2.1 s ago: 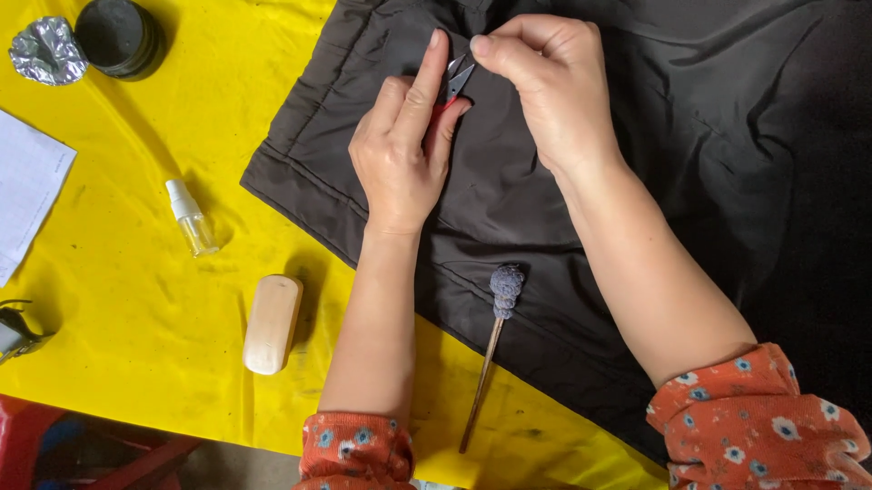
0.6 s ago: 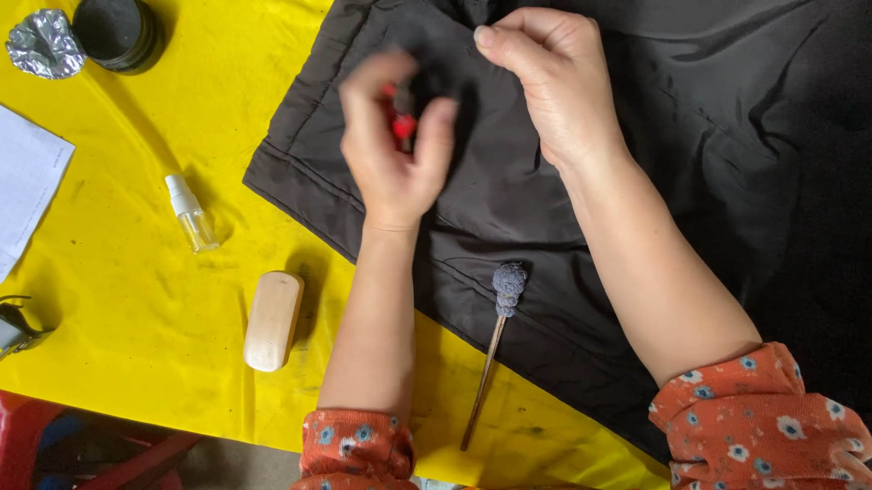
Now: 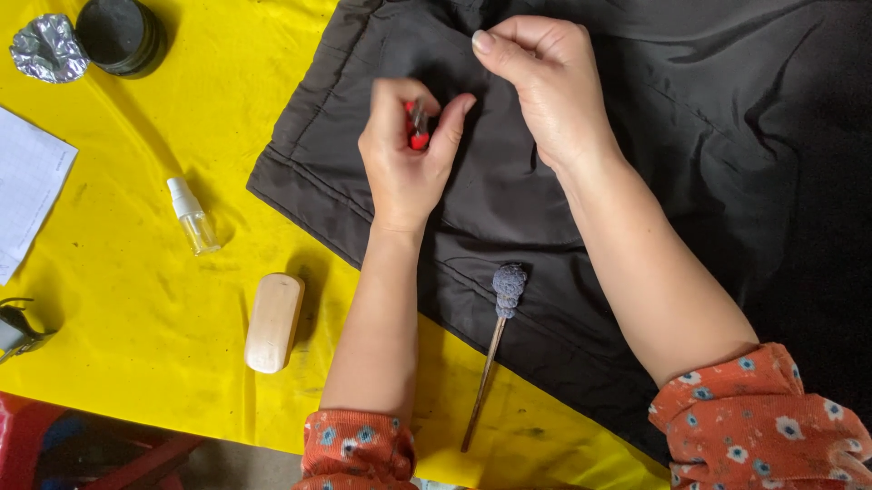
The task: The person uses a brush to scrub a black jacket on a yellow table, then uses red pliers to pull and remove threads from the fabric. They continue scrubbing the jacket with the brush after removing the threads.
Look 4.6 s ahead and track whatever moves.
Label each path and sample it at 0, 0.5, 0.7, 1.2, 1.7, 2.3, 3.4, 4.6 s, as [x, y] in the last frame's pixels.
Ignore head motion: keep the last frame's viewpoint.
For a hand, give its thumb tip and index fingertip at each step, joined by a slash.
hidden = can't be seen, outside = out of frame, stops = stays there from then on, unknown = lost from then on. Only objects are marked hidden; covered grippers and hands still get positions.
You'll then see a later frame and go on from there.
red-handled thread snips: [418, 125] [338, 104] [331, 98] [311, 104] [326, 104] [370, 109] [442, 89] hidden
black jacket: [647, 177] [639, 169] [633, 170] [624, 167] [628, 169] [663, 163] [660, 166] [659, 170]
left hand: [462, 96]/[420, 108] [346, 72]/[297, 40] [351, 69]/[346, 52] [321, 69]/[332, 56] [343, 72]/[339, 60] [416, 111]/[355, 63] [447, 93]/[429, 36] [411, 89]/[399, 35]
right hand: [473, 35]/[490, 74] [478, 30]/[494, 69] [474, 35]/[474, 39] [406, 160]/[405, 107] [408, 151]/[423, 112] [452, 75]/[460, 81] [462, 78]/[457, 87] [454, 83]/[457, 95]

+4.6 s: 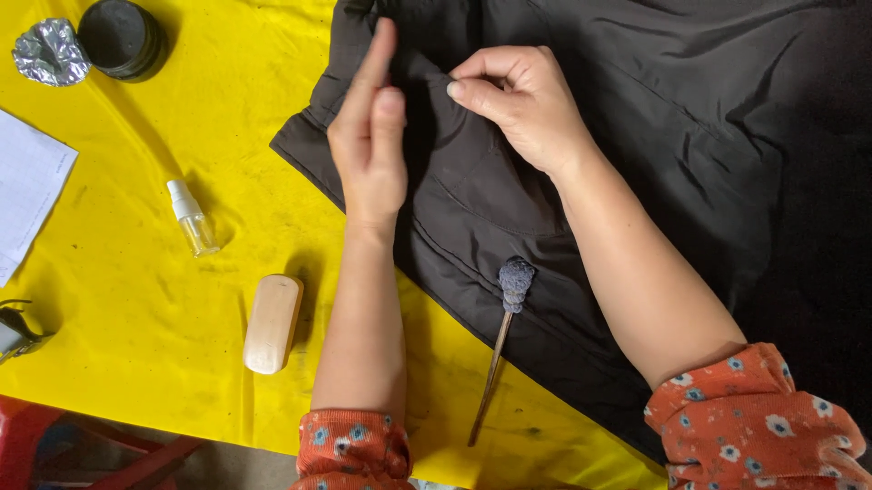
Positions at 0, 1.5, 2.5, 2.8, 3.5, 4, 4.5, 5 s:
red-handled thread snips: hidden [345, 96] [461, 172] [471, 171] [469, 166] [448, 146] [470, 170] [476, 159]
black jacket: [647, 170] [670, 177] [659, 181] [658, 182] [658, 186] [662, 182] stops
left hand: [405, 92]/[392, 40] [371, 65]/[356, 60] [467, 183]/[442, 125] [476, 184]/[468, 129] [466, 179]/[464, 129] [445, 168]/[437, 119] [476, 175]/[462, 121] [467, 171]/[471, 125]
right hand: [448, 86]/[450, 98] [484, 162]/[483, 149] [479, 161]/[471, 150] [487, 157]/[478, 153] [485, 157]/[474, 154] [484, 156]/[475, 152] [486, 151]/[475, 149] [489, 150]/[478, 150]

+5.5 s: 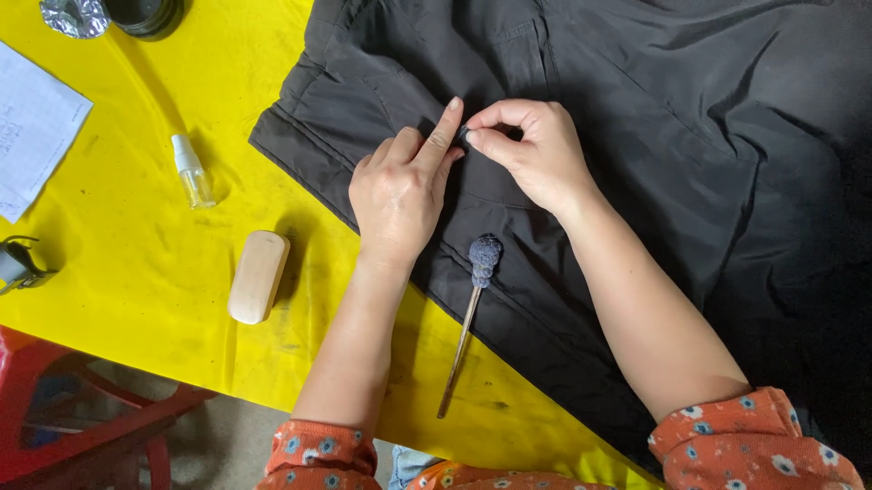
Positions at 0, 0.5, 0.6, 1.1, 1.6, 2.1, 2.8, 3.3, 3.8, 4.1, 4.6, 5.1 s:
red-handled thread snips: [461, 136] [461, 136] [446, 142] [383, 167] [359, 158] [331, 149] [309, 144] [308, 145] [309, 140] [312, 135] [345, 183] [313, 162]
black jacket: [640, 170] [640, 169] [642, 168] [633, 166] [614, 166] [633, 166] [586, 198] [588, 174] [630, 210] [669, 220] [707, 272] [701, 285]
left hand: [450, 147]/[457, 104] [446, 146]/[451, 102] [424, 139]/[415, 91] [397, 135]/[381, 95] [378, 129]/[328, 88] [355, 131]/[298, 87] [319, 126]/[266, 88] [315, 123]/[259, 94] [314, 120]/[262, 91] [314, 101]/[290, 68] [311, 132]/[327, 106] [238, 93]/[237, 38]
right hand: [474, 132]/[465, 130] [475, 132]/[465, 131] [473, 133]/[466, 131] [490, 127]/[477, 85] [508, 124]/[499, 70] [537, 108]/[508, 79] [469, 76]/[464, 5] [362, 126]/[345, 68] [673, 134]/[693, 68] [759, 288]/[794, 233] [811, 253]/[835, 201] [808, 258]/[824, 218]

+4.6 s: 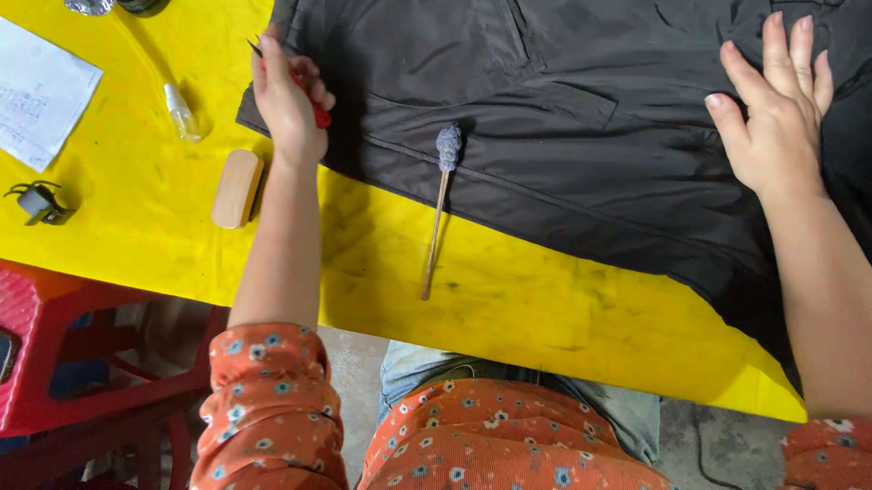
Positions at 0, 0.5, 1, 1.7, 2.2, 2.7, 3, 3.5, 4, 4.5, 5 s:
red-handled thread snips: [297, 86] [267, 65] [238, 44] stops
wooden stick brush with blue-grey cloth head: [441, 200] [441, 200] [454, 199] [387, 204] [386, 194] [122, 16] outside outside outside [399, 193] [352, 177]
left hand: [263, 39]/[280, 30] [217, 44]/outside [474, 249]/[468, 202] [371, 270]/[386, 213] [373, 257]/[383, 197] [111, 83]/[115, 15] [108, 14]/[108, 4] [134, 33]/[117, 20] [152, 46]/[161, 16] [356, 233]/[370, 205] [325, 207]/[336, 188]
right hand: [711, 101]/[721, 50] [711, 109]/[716, 68] [686, 115]/[692, 88] [582, 172]/[576, 138] [592, 169]/[582, 138] [587, 172]/[581, 138] [585, 173]/[580, 139] [581, 170]/[577, 136] [581, 172]/[580, 136] stops

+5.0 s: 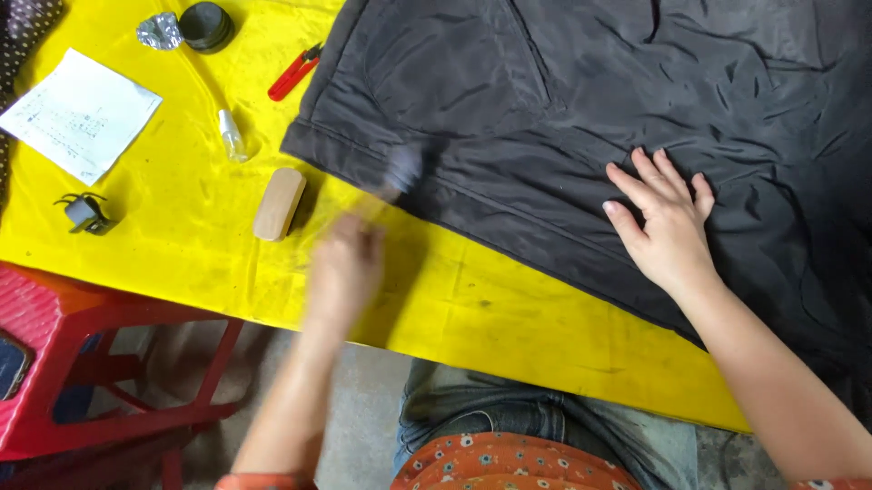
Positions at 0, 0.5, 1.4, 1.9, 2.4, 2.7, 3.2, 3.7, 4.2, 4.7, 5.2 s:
wooden stick brush with blue-grey cloth head: [384, 200] outside [227, 14] [433, 253] [333, 244] [300, 268] [384, 304] [381, 305] [322, 291] [468, 263] [516, 277]
round black polish tin with foil flap: [206, 26] [208, 25] [214, 29] [399, 245] [411, 266] [411, 266] [411, 266] [403, 257] [369, 243] stops
left hand: [361, 223]/[373, 206] [240, 27]/outside [247, 39]/outside [425, 268]/[392, 190] [325, 305]/[319, 262] [323, 328]/[314, 296] [373, 339]/[381, 342] [380, 324]/[381, 336] [330, 315]/[330, 285] [483, 304]/[486, 274] [511, 313]/[524, 286]
right hand: [608, 201]/[610, 168] [608, 200]/[605, 170] [608, 203]/[609, 173] [610, 205]/[611, 175] [609, 210]/[608, 177] [609, 211]/[608, 178] [511, 255]/[524, 176] [411, 292]/[409, 197] [400, 261]/[400, 175] [530, 270]/[532, 197] [536, 282]/[532, 205]

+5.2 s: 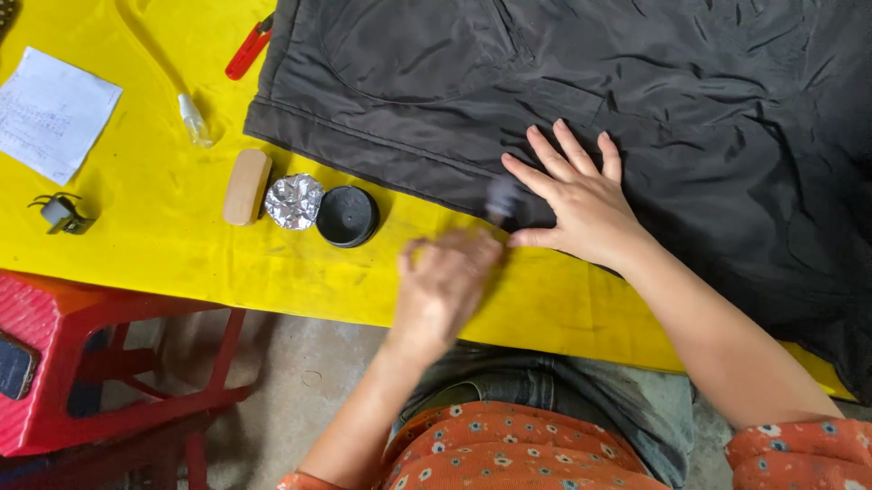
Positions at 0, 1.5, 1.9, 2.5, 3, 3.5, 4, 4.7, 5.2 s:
wooden stick brush with blue-grey cloth head: [488, 234] [448, 220] [435, 207] [334, 242] [327, 253] [342, 249] [427, 222] [484, 224] [444, 206]
left hand: [485, 272]/[496, 243] [453, 253]/[467, 236] [446, 245]/[455, 224] [340, 277]/[351, 254] [336, 278]/[342, 263] [353, 287]/[363, 265] [444, 252]/[449, 239] [492, 252]/[498, 242] [451, 237]/[461, 227]

